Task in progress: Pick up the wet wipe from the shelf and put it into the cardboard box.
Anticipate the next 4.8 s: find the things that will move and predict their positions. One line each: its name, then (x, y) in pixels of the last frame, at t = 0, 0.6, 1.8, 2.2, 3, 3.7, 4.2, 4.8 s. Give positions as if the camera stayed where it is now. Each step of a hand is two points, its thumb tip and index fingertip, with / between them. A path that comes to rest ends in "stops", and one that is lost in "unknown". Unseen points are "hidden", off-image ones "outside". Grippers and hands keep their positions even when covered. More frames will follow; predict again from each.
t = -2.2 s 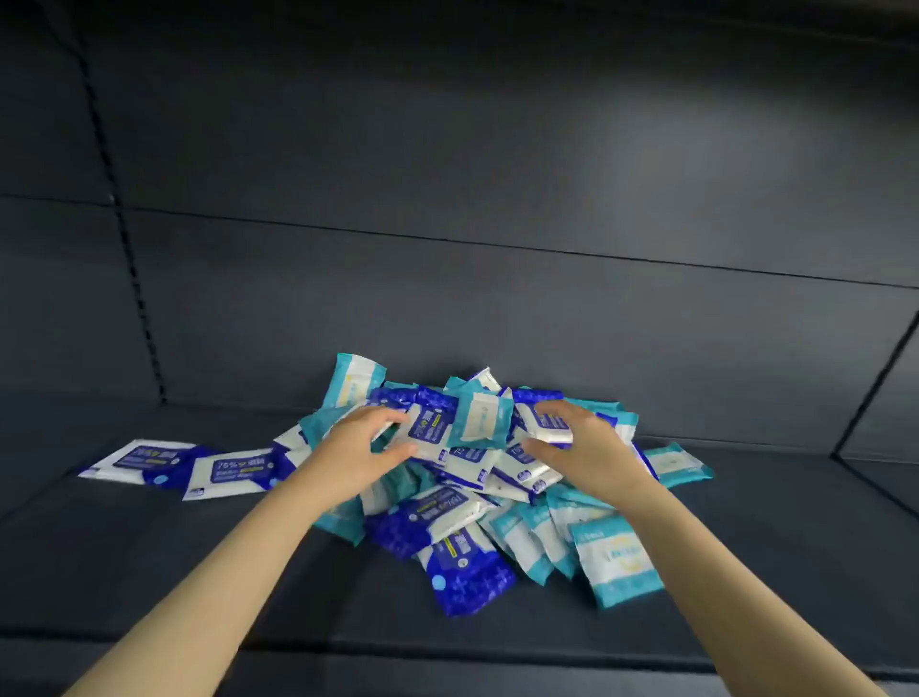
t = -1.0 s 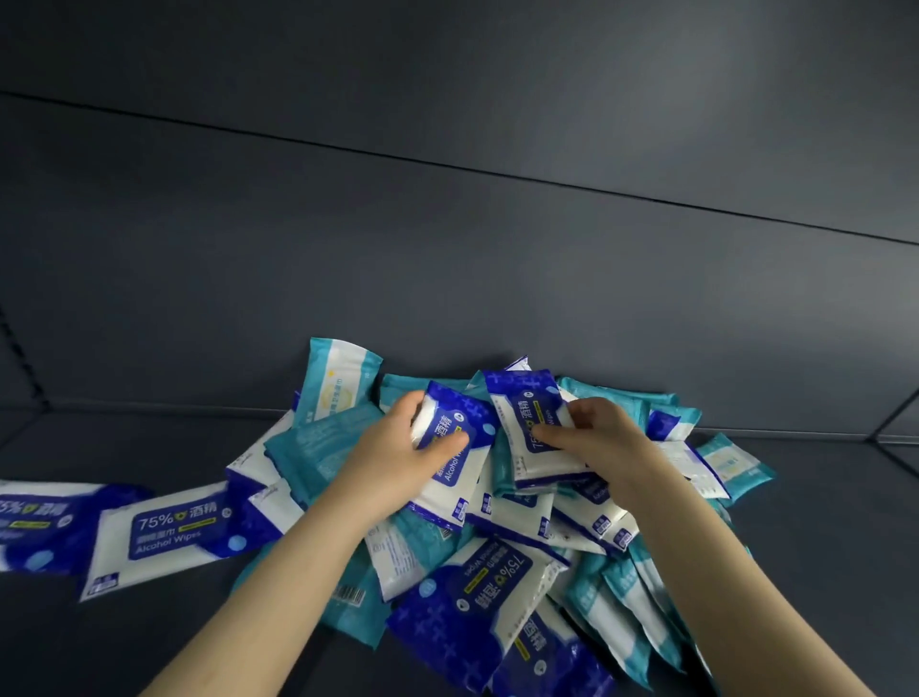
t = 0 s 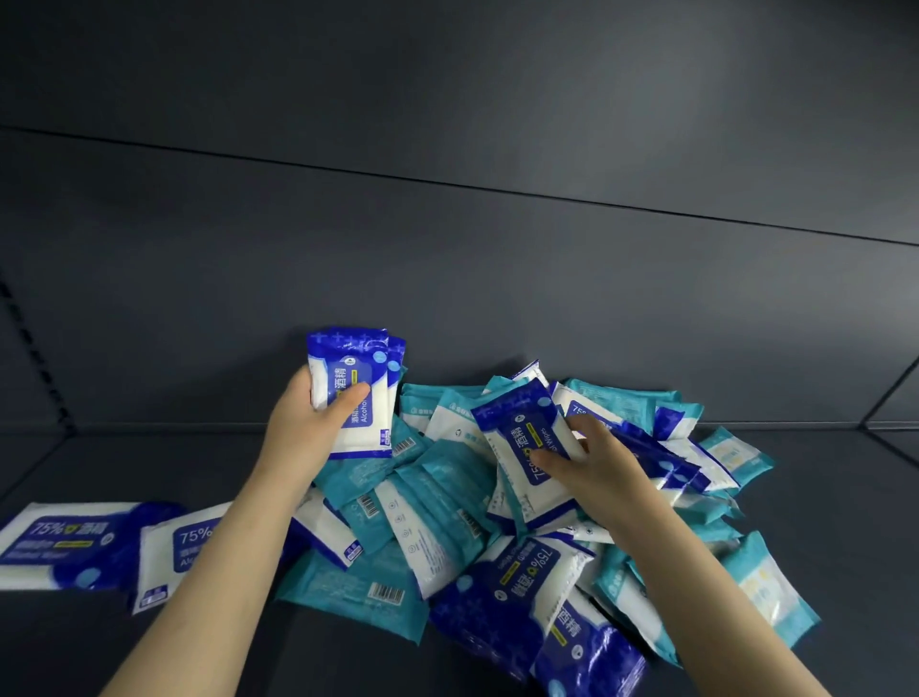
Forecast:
bunch of blue-and-white wipe packs: (353, 392) (353, 377) outside outside outside outside outside hidden
bunch of blue and teal wipe packs: (531, 448) (547, 424) hidden hidden outside outside outside hidden
left hand: (365, 381)/(352, 372) (360, 361)/(363, 356) outside outside outside outside outside (763, 637)/(752, 596)
right hand: (529, 446)/(550, 427) (545, 425)/(560, 411) unknown

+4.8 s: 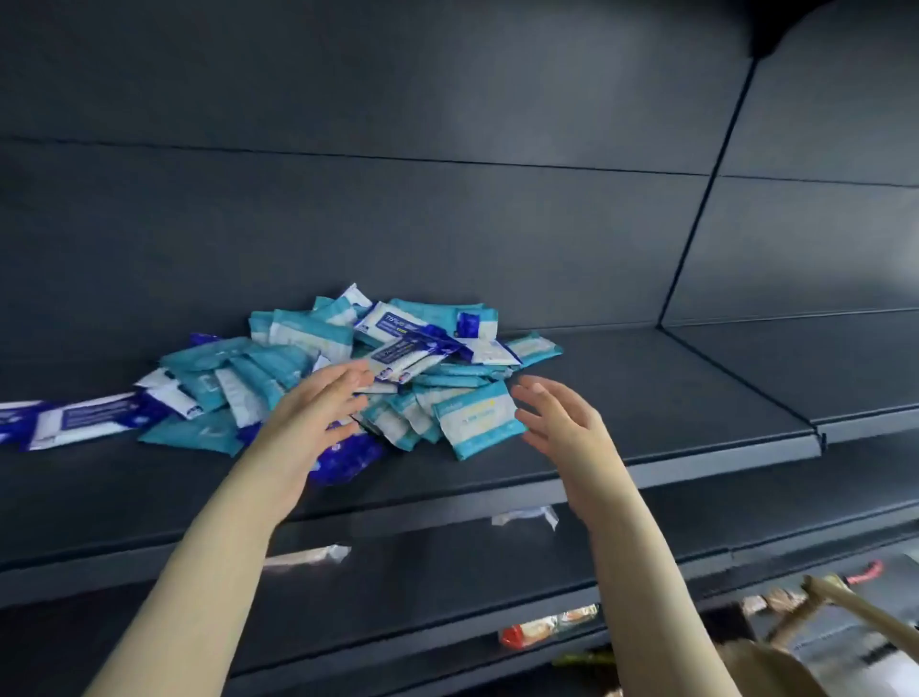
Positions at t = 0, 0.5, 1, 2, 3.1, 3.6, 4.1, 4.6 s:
bunch of blue-and-white wipe packs: (405, 359) (415, 346) (423, 351) (400, 343) (269, 355) (242, 402) (301, 420) (303, 428)
bunch of white and teal wipe packs: (490, 352) (490, 352) (490, 345) (517, 339) (509, 384) (474, 405) (466, 399) (476, 443)
left hand: (354, 368)/(370, 359) (400, 340)/(384, 331) (439, 343)/(404, 344) (404, 341)/(390, 332) (268, 351)/(267, 351) (243, 395)/(240, 399) (302, 408)/(300, 412) (303, 416)/(288, 400)
right hand: (532, 383)/(516, 377) (506, 335)/(500, 335) (507, 338)/(521, 333) (523, 335)/(530, 334) (512, 385)/(512, 393) (483, 407)/(486, 410) (473, 410)/(480, 399) (483, 445)/(487, 435)

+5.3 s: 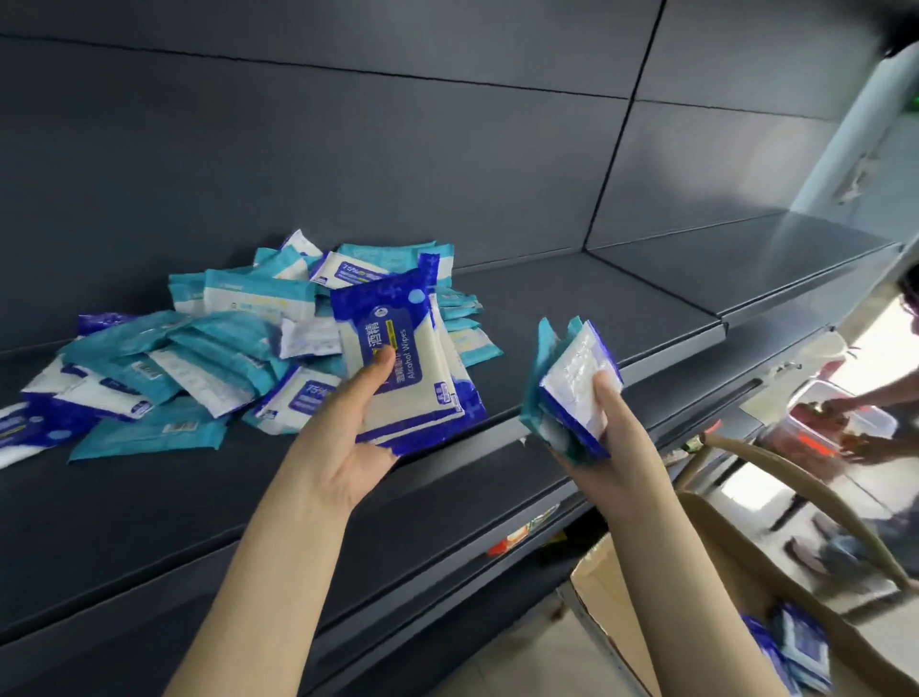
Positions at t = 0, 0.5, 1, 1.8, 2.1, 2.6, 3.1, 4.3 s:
bunch of blue-and-white wipe packs: (402, 359) (697, 476) (740, 603) (749, 662) (718, 669) stops
bunch of white and teal wipe packs: (574, 388) (806, 552) (847, 675) (816, 654) (816, 654) (816, 654) hidden hidden
bunch of teal and blue wipe packs: hidden hidden hidden hidden hidden (149, 341) (149, 341) (112, 347)
left hand: (394, 351)/(404, 337) (714, 466)/(693, 463) (758, 590)/(746, 595) (754, 648)/(728, 644) (725, 607)/(704, 602) (505, 440)/(501, 443) (251, 329)/(256, 325) (106, 333)/(93, 321)
right hand: (593, 375)/(568, 376) (826, 544)/(803, 532) (858, 668)/(858, 676) (841, 658)/(849, 669) (809, 622)/(801, 618) (636, 451)/(619, 440) (432, 315)/(425, 313) (296, 311)/(307, 301)

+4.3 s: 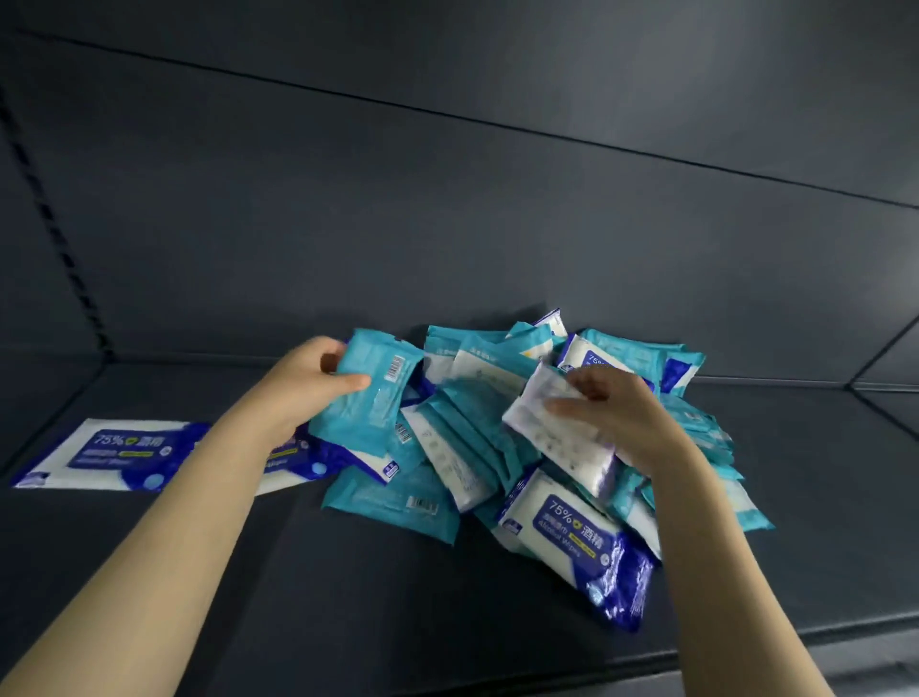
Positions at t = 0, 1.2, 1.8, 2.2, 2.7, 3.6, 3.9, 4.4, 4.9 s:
bunch of teal and blue wipe packs: (366, 391) (247, 478) (197, 409) (118, 470) (129, 468) outside outside outside outside
bunch of white and teal wipe packs: (563, 428) (491, 430) (491, 414) (414, 415) (441, 449) outside outside outside outside
left hand: (367, 377)/(358, 361) (268, 454)/(270, 432) (198, 383)/(211, 364) (141, 445)/(158, 435) (159, 427)/(137, 429) outside outside outside outside
right hand: (543, 406)/(555, 396) (452, 414)/(485, 384) (473, 383)/(475, 389) (392, 385)/(388, 385) (422, 418)/(410, 403) outside outside outside outside

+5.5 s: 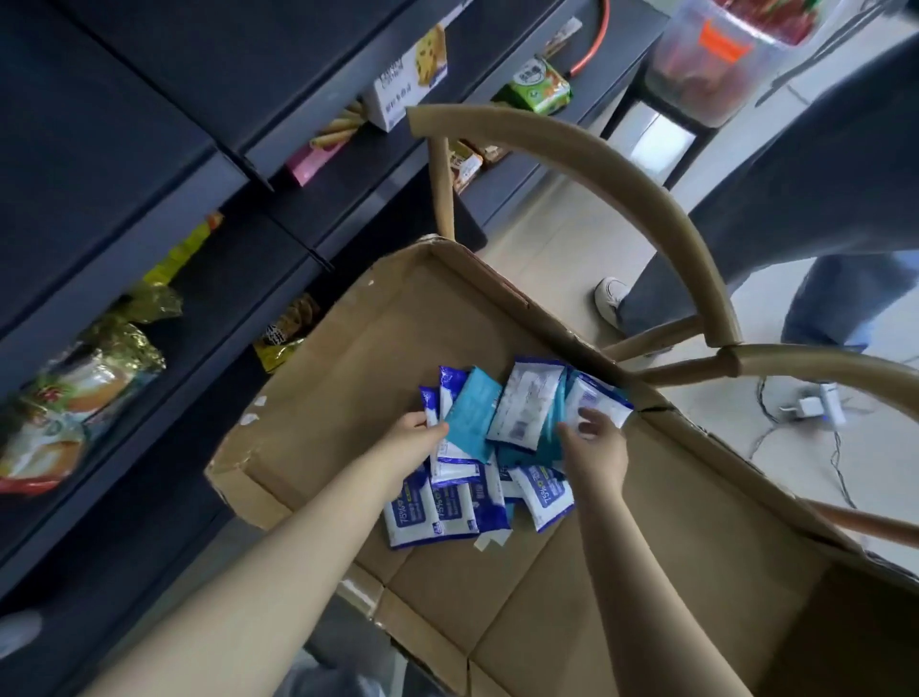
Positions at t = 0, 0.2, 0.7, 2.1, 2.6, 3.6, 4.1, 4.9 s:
left hand: (446, 421)/(438, 418) (385, 450)/(387, 445) unknown
right hand: (561, 415)/(579, 406) (546, 454)/(558, 442) unknown

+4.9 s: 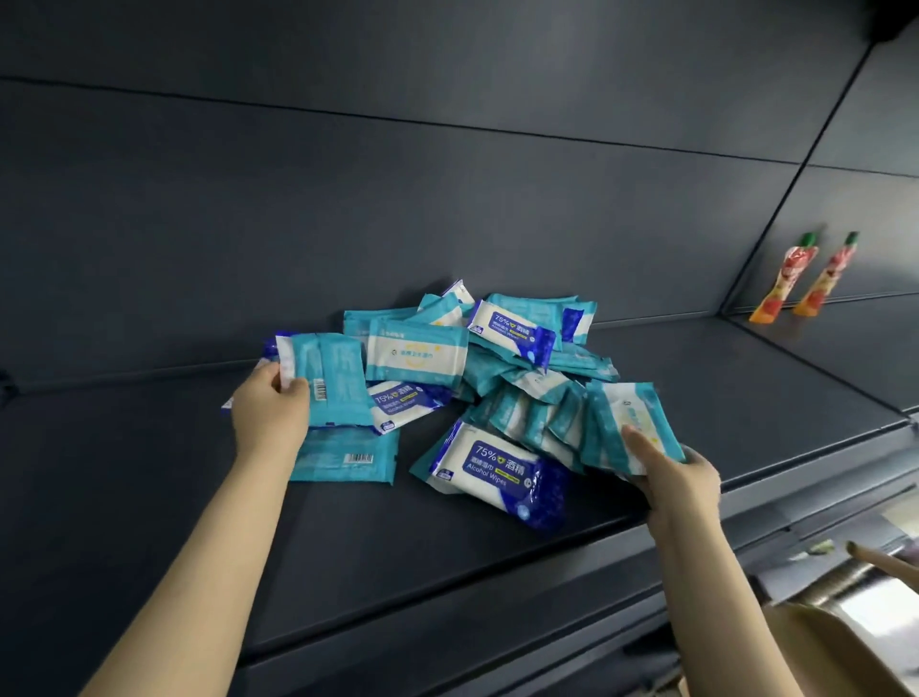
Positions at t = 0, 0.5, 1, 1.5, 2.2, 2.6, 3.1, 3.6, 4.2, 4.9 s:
bunch of teal wipe packs: (324, 379) (345, 378) (345, 384) (335, 394) (352, 385) (630, 463) outside outside outside outside
bunch of teal-and-white wipe packs: (629, 427) (612, 420) (595, 403) (562, 394) (602, 403) (835, 513) outside outside outside outside
left hand: (298, 383)/(309, 380) (353, 381)/(310, 351) (353, 374)/(314, 353) (338, 385)/(316, 377) (347, 366)/(337, 375) (613, 444)/(580, 427) outside outside outside outside
right hand: (626, 428)/(640, 439) (606, 424)/(642, 425) (587, 411)/(616, 402) (560, 401)/(564, 393) (594, 404)/(590, 399) (870, 520)/(799, 501) outside outside outside outside

